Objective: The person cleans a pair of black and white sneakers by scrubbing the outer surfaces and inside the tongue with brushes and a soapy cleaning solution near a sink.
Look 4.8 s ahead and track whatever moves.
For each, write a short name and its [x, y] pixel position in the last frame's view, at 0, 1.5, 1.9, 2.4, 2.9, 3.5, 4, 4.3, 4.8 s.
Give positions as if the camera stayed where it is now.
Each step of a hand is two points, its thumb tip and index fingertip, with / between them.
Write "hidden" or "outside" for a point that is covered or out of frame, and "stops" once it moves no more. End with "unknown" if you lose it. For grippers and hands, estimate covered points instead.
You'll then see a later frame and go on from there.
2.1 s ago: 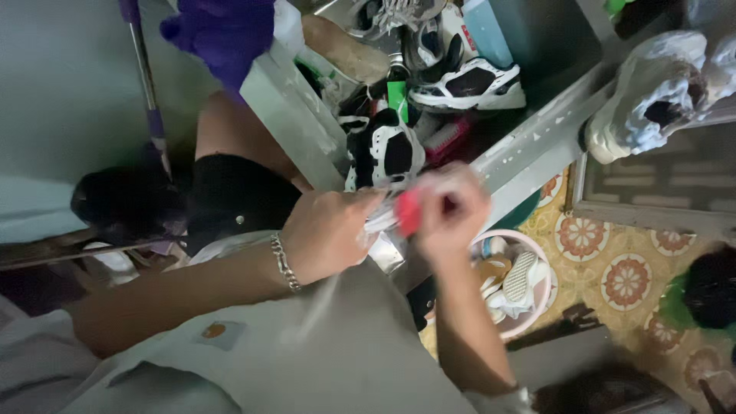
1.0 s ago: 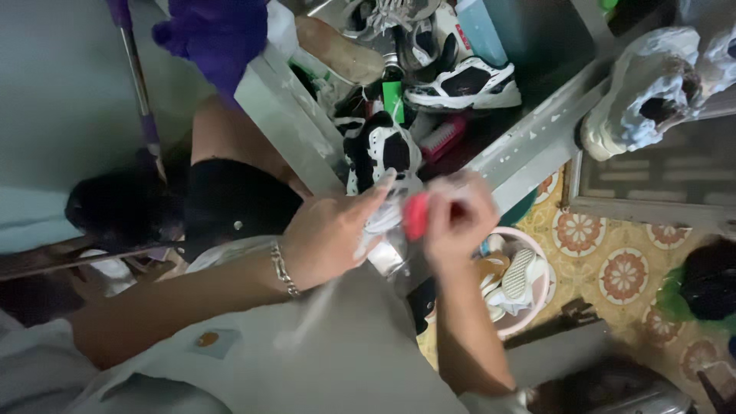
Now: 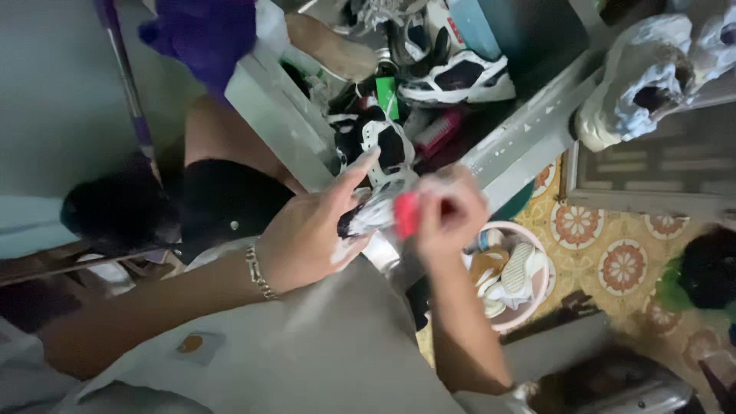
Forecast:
black and white sneaker: [377, 175] [354, 158] [354, 147] [355, 157] [362, 159] [362, 158] [357, 158] [358, 161] [367, 162]
red scrub brush: [406, 214] [373, 159] [344, 195] [396, 149] [428, 134] [423, 142] [395, 170] [406, 160] [425, 148]
left hand: [371, 227]/[374, 149] [344, 213]/[344, 175] [338, 212]/[337, 185] [335, 208]/[331, 181] [338, 202]/[328, 185] [342, 204]/[334, 178] [338, 204]/[326, 182] [343, 206]/[335, 180] [374, 175]/[366, 129]
right hand: [416, 186]/[414, 205] [381, 123]/[386, 147] [346, 158]/[346, 174] [410, 120]/[412, 141] [442, 111]/[442, 130] [437, 118]/[437, 136] [411, 142]/[409, 162] [418, 130]/[418, 148] [443, 129]/[439, 150]

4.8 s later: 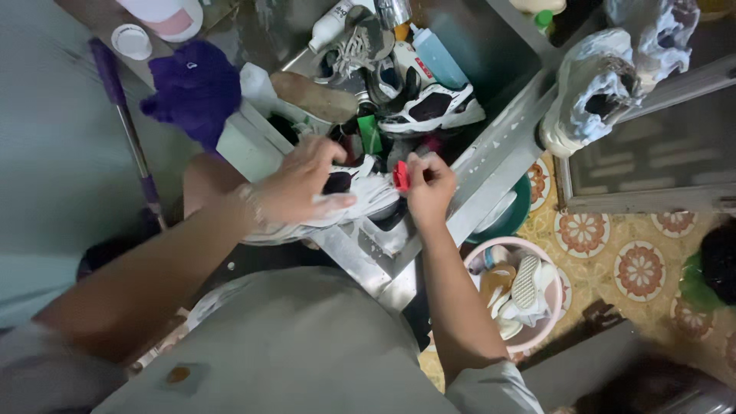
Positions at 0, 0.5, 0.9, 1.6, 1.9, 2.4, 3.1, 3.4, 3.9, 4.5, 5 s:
black and white sneaker: [345, 193] [378, 188] [356, 191] [355, 192] [347, 191] [340, 123] [316, 161] [339, 167] [350, 163] [346, 159] [352, 161]
red scrub brush: [401, 175] [457, 184] [438, 186] [424, 190] [421, 179] [415, 151] [420, 155] [422, 157] [405, 195] [380, 222] [382, 212]
left hand: [352, 204]/[340, 164] [382, 225]/[369, 188] [370, 236]/[365, 213] [367, 216]/[352, 203] [356, 218]/[349, 201] [333, 156]/[314, 142] [318, 203]/[306, 175] [362, 210]/[346, 185] [383, 226]/[372, 202] [384, 221]/[373, 211] [386, 222]/[378, 216]
right hand: [415, 156]/[414, 175] [483, 160]/[476, 182] [464, 161]/[459, 181] [442, 159]/[434, 184] [445, 147]/[437, 172] [445, 93]/[413, 128] [380, 170]/[380, 143] [460, 150]/[430, 145] [416, 166]/[420, 184] [387, 190]/[396, 212] [399, 180]/[402, 200]

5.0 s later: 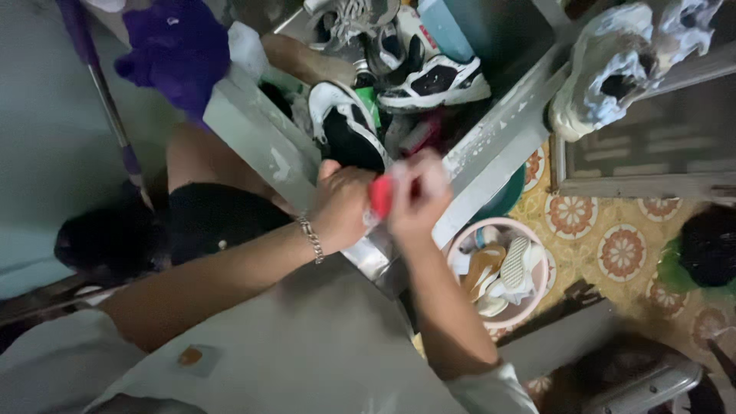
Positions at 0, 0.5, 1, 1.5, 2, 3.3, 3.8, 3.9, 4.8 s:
black and white sneaker: [350, 138] [358, 152] [356, 154] [345, 150] [342, 150] [297, 187] [304, 180] [304, 178] [304, 189]
red scrub brush: [382, 195] [414, 180] [408, 190] [375, 208] [354, 215] [350, 184] [385, 134] [381, 143] [344, 187]
left hand: [384, 204]/[376, 197] [368, 218]/[367, 197] [362, 231]/[360, 204] [337, 234]/[341, 206] [348, 234]/[326, 213] [292, 192]/[266, 178] [289, 192]/[259, 184] [289, 195]/[259, 189] [308, 208]/[270, 208]
right hand: [402, 161]/[403, 183] [429, 158]/[433, 176] [421, 167]/[422, 187] [383, 174]/[389, 197] [351, 183]/[369, 203] [349, 143]/[361, 164] [389, 107]/[400, 124] [379, 110]/[393, 128] [351, 149]/[359, 173]

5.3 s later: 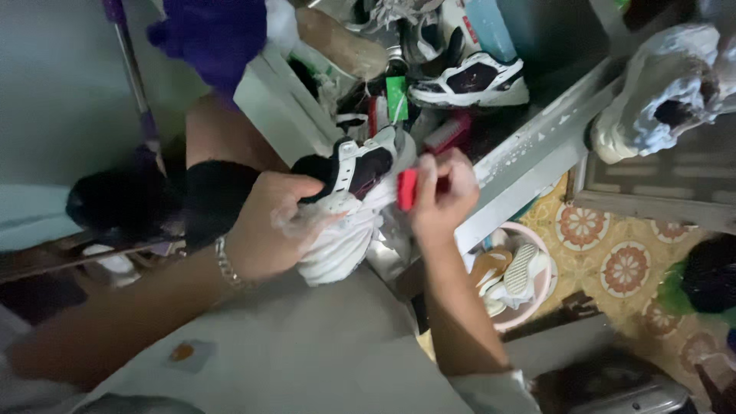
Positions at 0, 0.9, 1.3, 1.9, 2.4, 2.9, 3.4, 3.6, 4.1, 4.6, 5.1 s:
black and white sneaker: [348, 201] [336, 182] [340, 177] [293, 140] [293, 127] [273, 128] [282, 136] [273, 137] [284, 135] [327, 166] [332, 166]
red scrub brush: [407, 189] [424, 137] [440, 105] [386, 53] stops
red and white toothbrush: hidden hidden hidden hidden hidden [412, 75] outside outside outside [409, 134] [399, 160]
left hand: [341, 228]/[310, 219] [311, 197]/[301, 165] [325, 208]/[303, 206] [226, 160]/[238, 181] [276, 144]/[247, 147] [272, 148]/[246, 149] [283, 134]/[283, 140] [295, 117]/[247, 132] [300, 117]/[302, 120] [338, 162]/[338, 161] [338, 169]/[339, 168]
right hand: [432, 158]/[435, 184] [430, 113]/[437, 140] [461, 91]/[458, 103] [396, 126]/[405, 123] [385, 136]/[397, 134] [419, 103]/[416, 111] outside outside outside [425, 169]/[420, 148] [409, 185]/[409, 188]

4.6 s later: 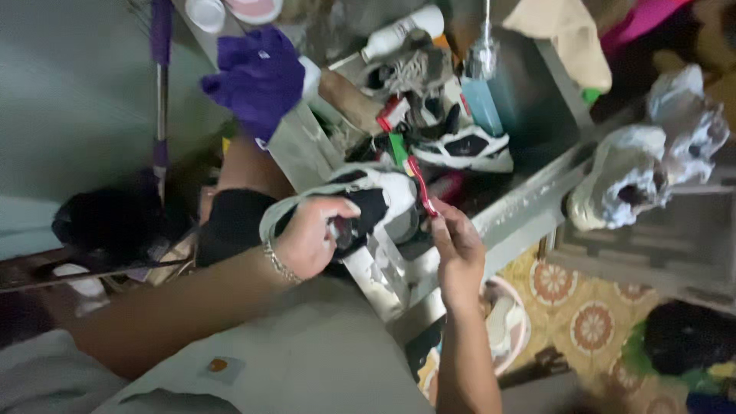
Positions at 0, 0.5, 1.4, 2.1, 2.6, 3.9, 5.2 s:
black and white sneaker: [345, 209] [351, 210] [350, 218] [346, 218] [346, 225] [374, 219] [383, 207]
red and white toothbrush: [422, 190] [411, 211] [424, 215] [411, 235] [407, 229] [421, 233] [418, 213]
left hand: [356, 207]/[355, 206] [357, 214]/[356, 212] [369, 246]/[370, 245] [363, 255]/[361, 255] [367, 283]/[368, 273] [358, 206]/[356, 207] [335, 136]/[384, 159]
right hand: [434, 221]/[430, 202] [419, 233]/[418, 236] [421, 241]/[418, 247] [420, 260]/[417, 261] [420, 262]/[415, 260] [426, 254]/[422, 256] [424, 235]/[419, 242]

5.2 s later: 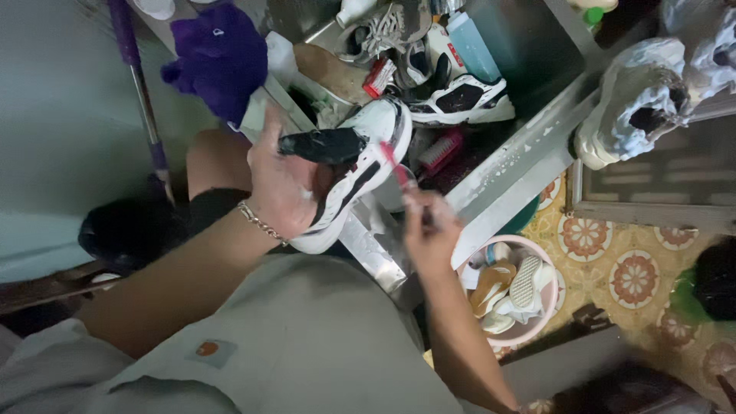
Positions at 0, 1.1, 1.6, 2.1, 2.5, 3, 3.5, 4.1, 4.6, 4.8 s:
black and white sneaker: [351, 170] [342, 167] [324, 163] [305, 152] [298, 149] [294, 137] [336, 153] [343, 157] [336, 160] [335, 158]
red and white toothbrush: [401, 175] [341, 198] [378, 126] outside outside [353, 48] [380, 172] [398, 172] [368, 181] [361, 180]
left hand: [280, 99]/[347, 119] [257, 78]/[328, 92] [236, 74]/[332, 91] [290, 127]/[305, 133] [284, 230]/[275, 183] [294, 188]/[298, 146] [329, 201]/[336, 162] [341, 208]/[348, 166] [332, 219]/[335, 170] [332, 219]/[333, 169]
right hand: [410, 197]/[406, 205] [364, 206]/[360, 216] [392, 151]/[387, 148] outside outside [369, 82]/[361, 96] [389, 185]/[392, 185] [399, 184]/[401, 186] [376, 184]/[383, 188] [380, 177]/[385, 182]

